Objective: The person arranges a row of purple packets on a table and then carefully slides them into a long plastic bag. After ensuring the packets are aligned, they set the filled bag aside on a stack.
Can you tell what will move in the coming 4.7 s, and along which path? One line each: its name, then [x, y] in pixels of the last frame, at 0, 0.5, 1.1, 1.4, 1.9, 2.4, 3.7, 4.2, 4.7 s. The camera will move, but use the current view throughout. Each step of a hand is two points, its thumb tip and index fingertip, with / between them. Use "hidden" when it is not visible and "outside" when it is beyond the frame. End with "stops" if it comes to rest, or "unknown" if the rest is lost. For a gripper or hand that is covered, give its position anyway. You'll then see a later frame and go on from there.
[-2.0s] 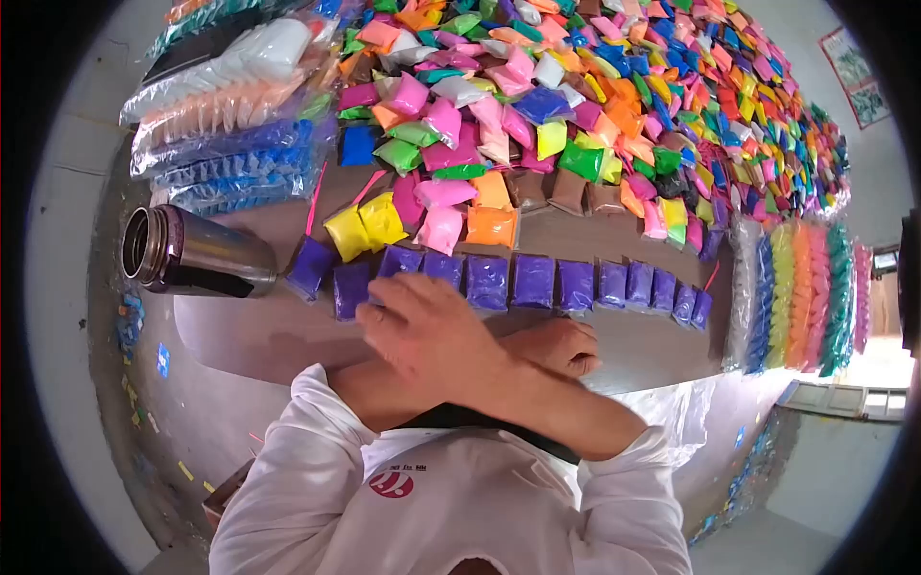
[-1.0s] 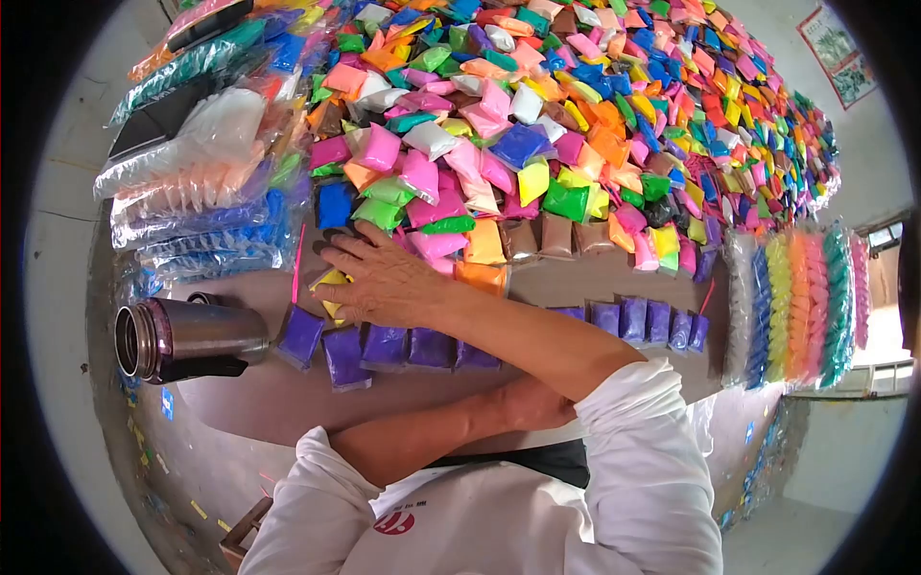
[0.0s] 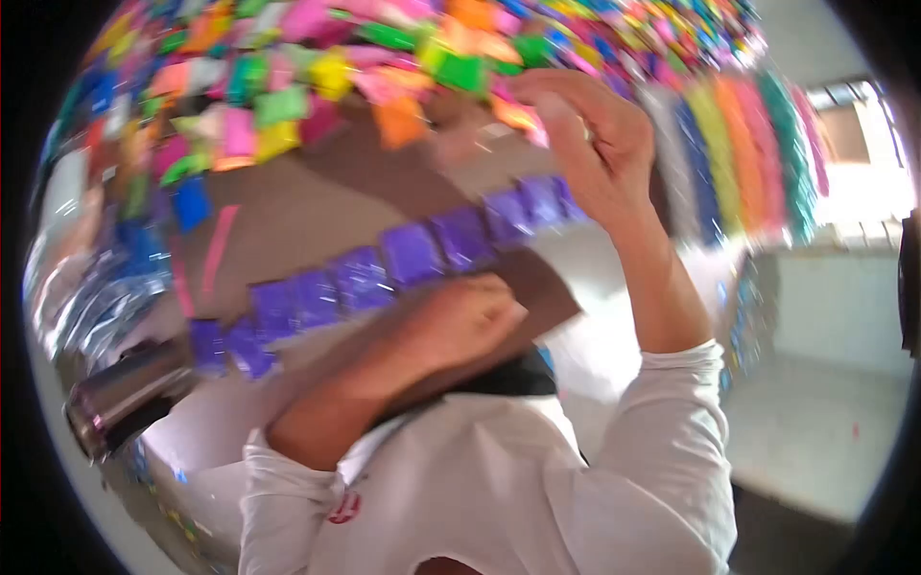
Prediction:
long clear plastic bag: hidden hidden hidden [659, 296] [672, 306] [705, 331] [512, 349] [516, 380] [534, 401]
left hand: [517, 311]/[502, 312] [517, 305]/[507, 305] [513, 302]/[503, 304] [514, 301]/[503, 303] [520, 303]/[505, 308] [511, 330]/[502, 332] [453, 432]/[449, 413] [396, 442]/[408, 447] [374, 434]/[391, 444]
right hand: [546, 100]/[528, 92] [679, 336]/[673, 336] [619, 319]/[625, 319] [651, 314]/[652, 315] [717, 340]/[710, 346] [684, 378]/[685, 375] [563, 329]/[563, 301] [615, 328]/[598, 312] [682, 337]/[624, 320]

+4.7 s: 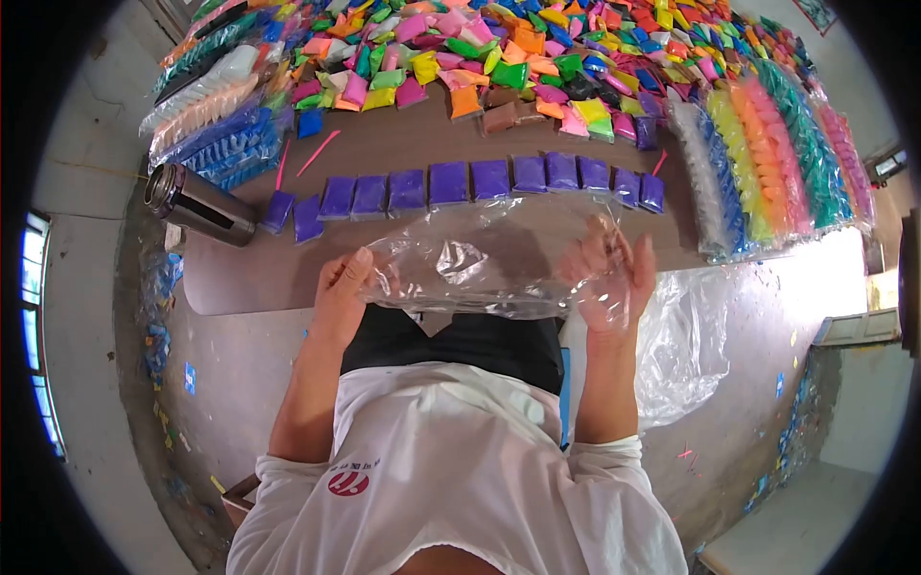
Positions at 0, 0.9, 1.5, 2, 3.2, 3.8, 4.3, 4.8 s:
long clear plastic bag: [492, 262] [598, 195] [473, 211] [464, 247] [453, 248] [453, 257] [454, 248] [429, 251]
left hand: [360, 251]/[370, 284] [314, 233]/[346, 264] [399, 275]/[410, 260] [368, 255]/[385, 263] [362, 252]/[370, 285] [356, 249]/[359, 284] [360, 243]/[362, 277] [347, 241]/[355, 271]
right hand: [651, 244]/[590, 217] [624, 296]/[629, 278] [417, 310]/[407, 252] [403, 322]/[385, 289] [546, 235]/[550, 196] [571, 206]/[563, 212] [569, 227]/[588, 228] [494, 293]/[490, 271]

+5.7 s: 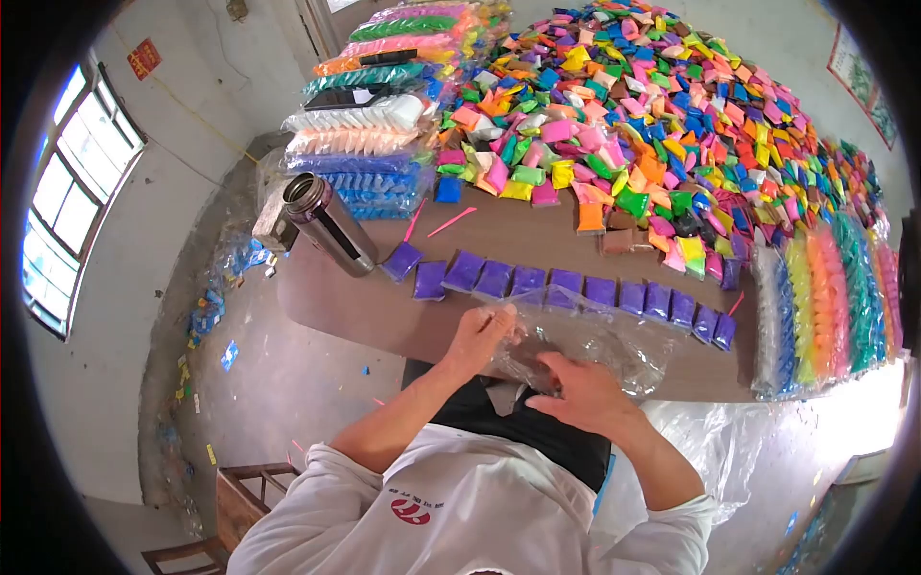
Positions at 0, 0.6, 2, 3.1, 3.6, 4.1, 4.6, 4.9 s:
left hand: [511, 307]/[512, 336] [508, 316]/[510, 338] [501, 327]/[499, 327] [502, 334]/[499, 330] [499, 327]/[492, 330] [497, 332]/[493, 332] [511, 338]/[508, 336] [506, 333]/[504, 331]
right hand: [536, 403]/[545, 375] [523, 380]/[523, 365] [603, 383]/[611, 375] [507, 378]/[506, 350] [591, 386]/[610, 360] [605, 392]/[629, 352] [521, 387]/[524, 344] [531, 387]/[547, 348]

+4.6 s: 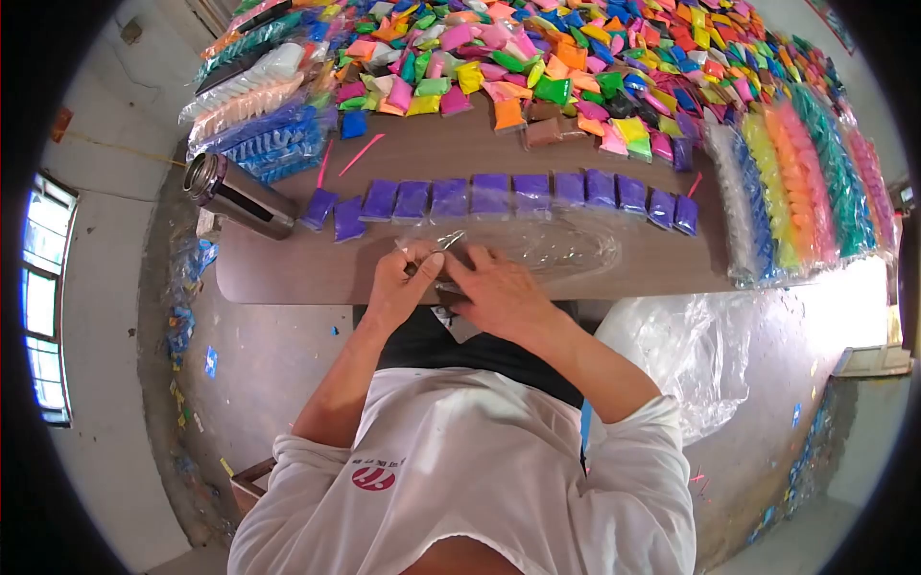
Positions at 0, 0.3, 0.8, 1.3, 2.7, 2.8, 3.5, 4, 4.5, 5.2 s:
long clear plastic bag: [518, 247] [509, 239] [507, 258] [513, 254] [511, 254] [509, 256] [500, 245] [490, 266] [498, 270] [500, 278]
pair of purple packets: [673, 211] [673, 211] [673, 211] [673, 211] [677, 197] [697, 199] [470, 263] [448, 276] stops
right hand: [460, 309]/[452, 262] [469, 307]/[479, 260] [560, 313]/[566, 281] [706, 238]/[709, 215] [674, 211]/[682, 190] [700, 213]/[705, 200] [472, 273]/[484, 243] [441, 307]/[458, 280] [438, 301]/[452, 274] [633, 210]/[626, 177]

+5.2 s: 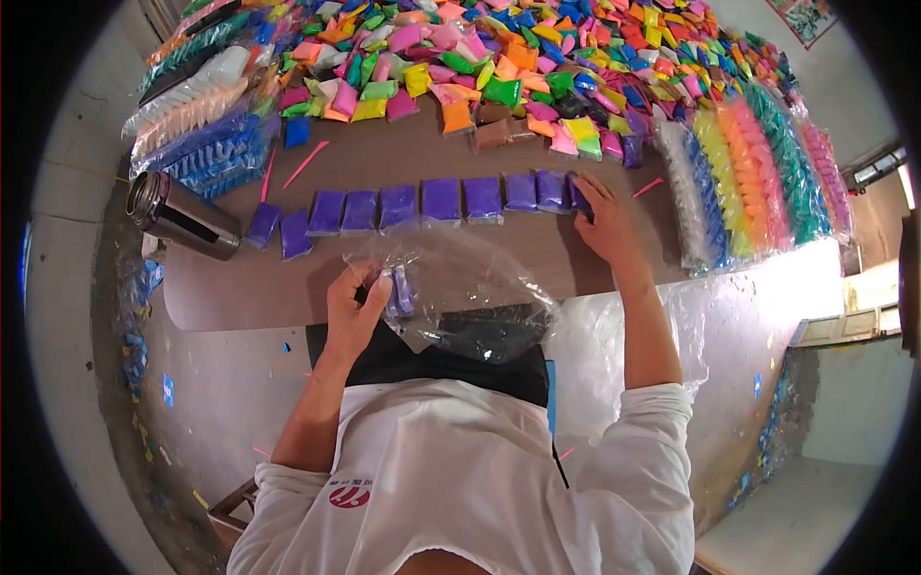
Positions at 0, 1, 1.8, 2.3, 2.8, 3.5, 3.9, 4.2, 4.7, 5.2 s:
long clear plastic bag: [458, 287] [457, 288] [444, 249] [452, 251] [458, 248] [450, 256] [452, 265] [452, 265] [458, 263] [460, 266]
pair of purple packets: [567, 193] [611, 230] [427, 252] [427, 281] [430, 279] [418, 284] [417, 287] [418, 288] [416, 287] [425, 289]
left hand: [390, 279]/[384, 272] [388, 279]/[382, 271] [386, 281]/[382, 279] [389, 281]/[383, 277] [391, 286]/[381, 288] [385, 282]/[384, 277] [386, 271]/[380, 264] [392, 271]/[378, 266] [417, 279]/[388, 258] [414, 281]/[387, 261]
right hand: [585, 209]/[579, 178] [618, 239]/[619, 218] [423, 262]/[438, 246] [437, 312]/[431, 261] [440, 310]/[433, 263] [427, 298]/[427, 273] [429, 315]/[428, 273] [436, 312]/[432, 277] [428, 306]/[429, 274] [558, 209]/[571, 181]

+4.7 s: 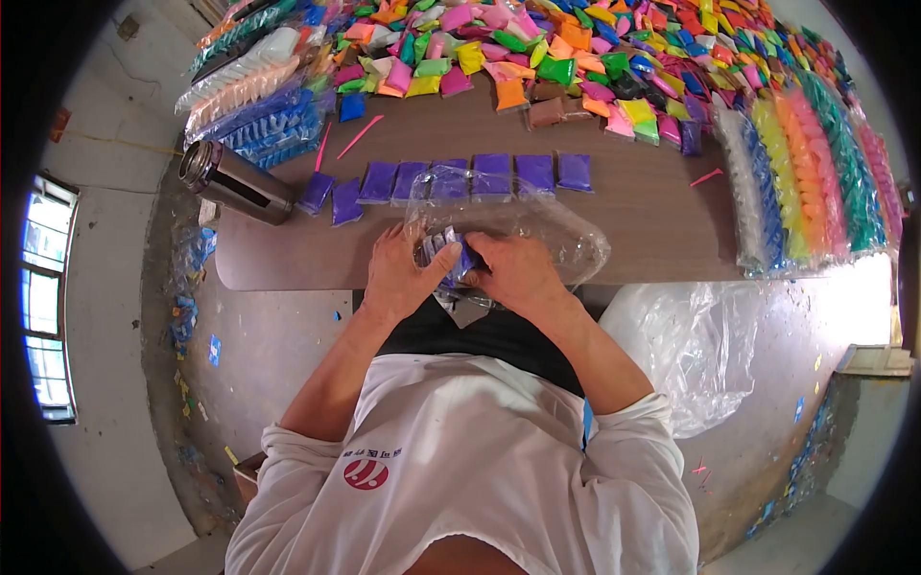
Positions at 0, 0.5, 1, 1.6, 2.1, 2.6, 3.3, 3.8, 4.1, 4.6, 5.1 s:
pair of purple packets: [554, 174] [554, 174] [554, 169] [649, 185] [509, 250] [496, 249] [493, 255] stops
left hand: [459, 249]/[433, 228] [457, 251]/[432, 230] [452, 253]/[426, 231] [438, 255]/[426, 233] [442, 254]/[428, 233] [443, 257]/[426, 236] [446, 257]/[423, 233] [444, 256]/[423, 229] [444, 255]/[423, 233] [443, 256]/[422, 231] [442, 260]/[421, 243]
right hand: [470, 278]/[473, 246] [604, 184]/[619, 156] [560, 185]/[566, 152] [634, 206]/[652, 174] [494, 256]/[510, 241] [477, 254]/[499, 250] [486, 281]/[493, 229] [492, 289]/[500, 232] [504, 286]/[504, 241] [500, 142]/[501, 125] [497, 198]/[477, 161]

